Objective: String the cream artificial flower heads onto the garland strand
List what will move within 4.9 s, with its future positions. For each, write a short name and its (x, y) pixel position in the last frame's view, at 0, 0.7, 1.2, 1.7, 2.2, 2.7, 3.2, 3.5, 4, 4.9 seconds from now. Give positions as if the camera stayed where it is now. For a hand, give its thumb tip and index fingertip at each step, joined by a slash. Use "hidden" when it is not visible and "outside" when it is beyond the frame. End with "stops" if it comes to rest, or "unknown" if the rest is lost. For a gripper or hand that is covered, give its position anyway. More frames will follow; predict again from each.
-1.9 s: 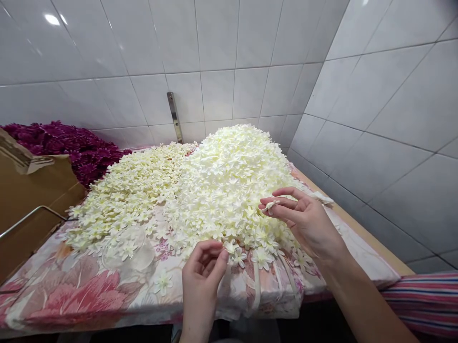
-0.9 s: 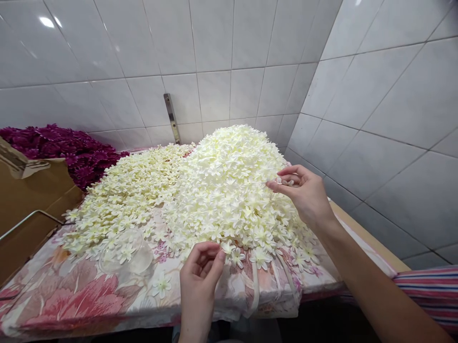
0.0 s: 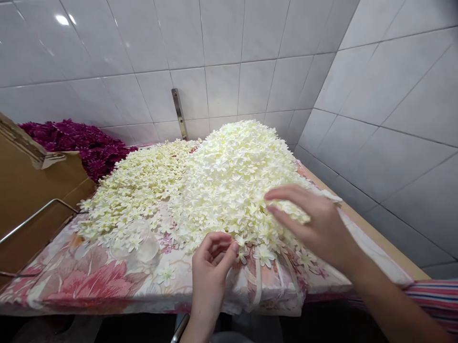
small stack of cream flower heads: (235, 242) (236, 247) (230, 247) (233, 244) (233, 249) (235, 247) (229, 247) (210, 245) (236, 255) (230, 242)
cream artificial flower head: hidden hidden hidden hidden hidden hidden hidden (250, 231) (240, 231) hidden
left hand: (238, 242)/(231, 242) (232, 248)/(226, 244) (227, 252)/(228, 249) (229, 252)/(233, 248) (231, 256)/(234, 248) (232, 254)/(235, 244) (230, 253)/(233, 253) (207, 244)/(207, 251) (233, 257)/(235, 267) (231, 247)/(234, 241)
right hand: (271, 209)/(262, 205) (242, 243)/(239, 234) (232, 242)/(246, 240) (234, 243)/(242, 240) (240, 254)/(244, 247) (237, 249)/(248, 242) (232, 255)/(241, 247) (254, 229)/(263, 221) (243, 231)/(244, 226) (235, 256)/(231, 249)

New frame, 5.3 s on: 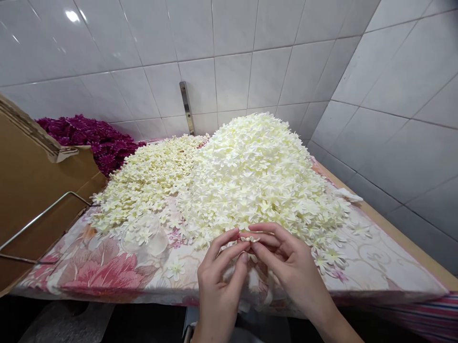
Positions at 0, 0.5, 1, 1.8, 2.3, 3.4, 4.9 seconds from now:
small stack of cream flower heads: (250, 241) (254, 248) (257, 251) (261, 255) (250, 251) (240, 237) hidden
left hand: (244, 254)/(252, 245) (252, 256)/(252, 252) (251, 256)/(255, 260) (261, 261)/(257, 252) (240, 243)/(237, 246) (240, 235)/(233, 237) (90, 239)/(82, 233)
right hand: (253, 240)/(248, 233) (250, 256)/(263, 241) (257, 251)/(259, 242) (255, 261)/(272, 248) (267, 255)/(276, 250) (270, 237)/(276, 230) unknown

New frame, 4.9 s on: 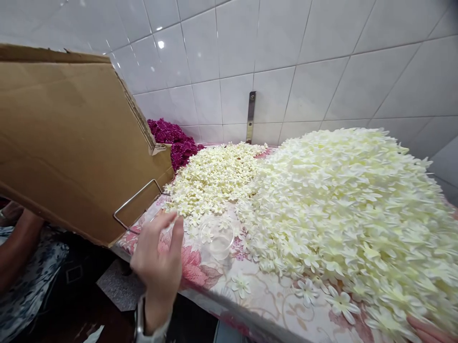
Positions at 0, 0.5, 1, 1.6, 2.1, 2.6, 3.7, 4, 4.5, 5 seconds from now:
small stack of cream flower heads: hidden (226, 184) (297, 232) (359, 313) (345, 300) (345, 308) (319, 288) (302, 275) (309, 273) (309, 273)
cream artificial flower head: hidden hidden hidden hidden hidden hidden hidden (406, 236) (386, 171) (391, 174)
left hand: (184, 225)/(181, 219) (227, 186)/(227, 189) (295, 223)/(290, 223) (356, 322)/(350, 316) (339, 300)/(340, 299) (346, 306)/(339, 311) (322, 291)/(309, 288) (315, 278)/(301, 274) (325, 279)/(302, 272) (326, 280)/(304, 274)

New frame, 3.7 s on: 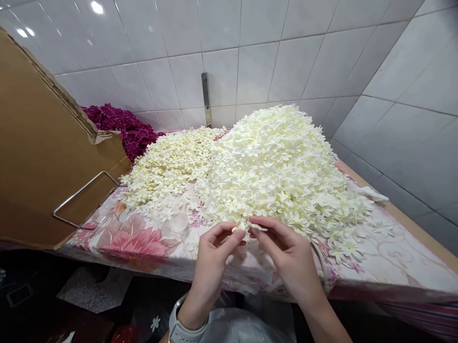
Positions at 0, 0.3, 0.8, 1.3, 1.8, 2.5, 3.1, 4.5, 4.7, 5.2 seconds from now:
small stack of cream flower heads: (243, 229) (233, 223) (237, 220) (237, 220) (240, 221) (243, 220) (251, 222) (263, 229) (266, 230) (260, 227)
cream artificial flower head: hidden (289, 179) (284, 137) (291, 140) hidden hidden hidden hidden hidden hidden
cream artificial flower head: hidden hidden hidden hidden hidden hidden hidden (265, 214) (270, 213) (306, 188)
left hand: (243, 229)/(239, 231) (239, 222)/(234, 224) (243, 220)/(235, 222) (244, 220)/(236, 223) (247, 221)/(239, 225) (247, 220)/(242, 225) (249, 221)/(249, 227) (260, 228)/(262, 234) (264, 229)/(266, 235) (258, 224)/(255, 230)
right hand: (252, 232)/(248, 224) (284, 183)/(284, 176) (276, 141)/(280, 144) (290, 146)/(283, 140) (283, 147)/(293, 146) (285, 165)/(283, 164) (275, 209)/(269, 207) (276, 208)/(264, 211) (273, 214)/(263, 215) (292, 185)/(302, 200)

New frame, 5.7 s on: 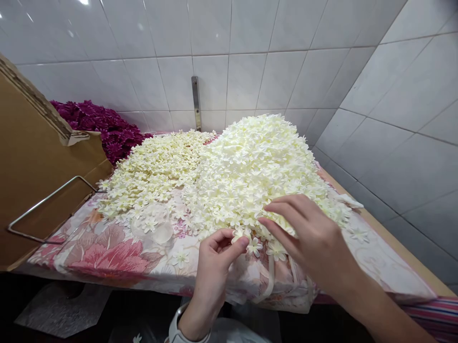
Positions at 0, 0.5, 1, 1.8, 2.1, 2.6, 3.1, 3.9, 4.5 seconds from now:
small stack of cream flower heads: (241, 236) (248, 230) (246, 236) (255, 240) (249, 235) (250, 238) (237, 237) (244, 245) (235, 241)
cream artificial flower head: hidden hidden hidden hidden hidden hidden (277, 223) (269, 229) (262, 221)
left hand: (248, 235)/(239, 245) (246, 229)/(245, 237) (252, 236)/(245, 243) (255, 239)/(251, 245) (251, 234)/(248, 243) (252, 240)/(249, 243) (241, 236)/(238, 241) (249, 245)/(246, 252) (241, 242)/(238, 249)
right hand: (269, 213)/(266, 210) (263, 221)/(260, 222) (252, 242)/(255, 245) (258, 245)/(265, 246) (274, 228)/(277, 220) (257, 244)/(255, 235) (270, 225)/(266, 221) (266, 230)/(263, 233) (264, 221)/(255, 219)

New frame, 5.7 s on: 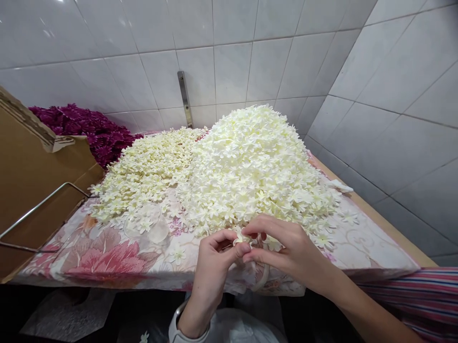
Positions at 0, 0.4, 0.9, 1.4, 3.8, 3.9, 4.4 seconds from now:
left hand: (249, 239)/(241, 244) (244, 233)/(241, 241) (244, 234)/(243, 242) (251, 237)/(250, 244) (164, 177)/(165, 175) (164, 177)/(163, 171) (150, 166)/(156, 164)
right hand: (245, 252)/(245, 241) (262, 220)/(258, 204) (264, 220)/(264, 214) (254, 241)/(257, 241) unknown

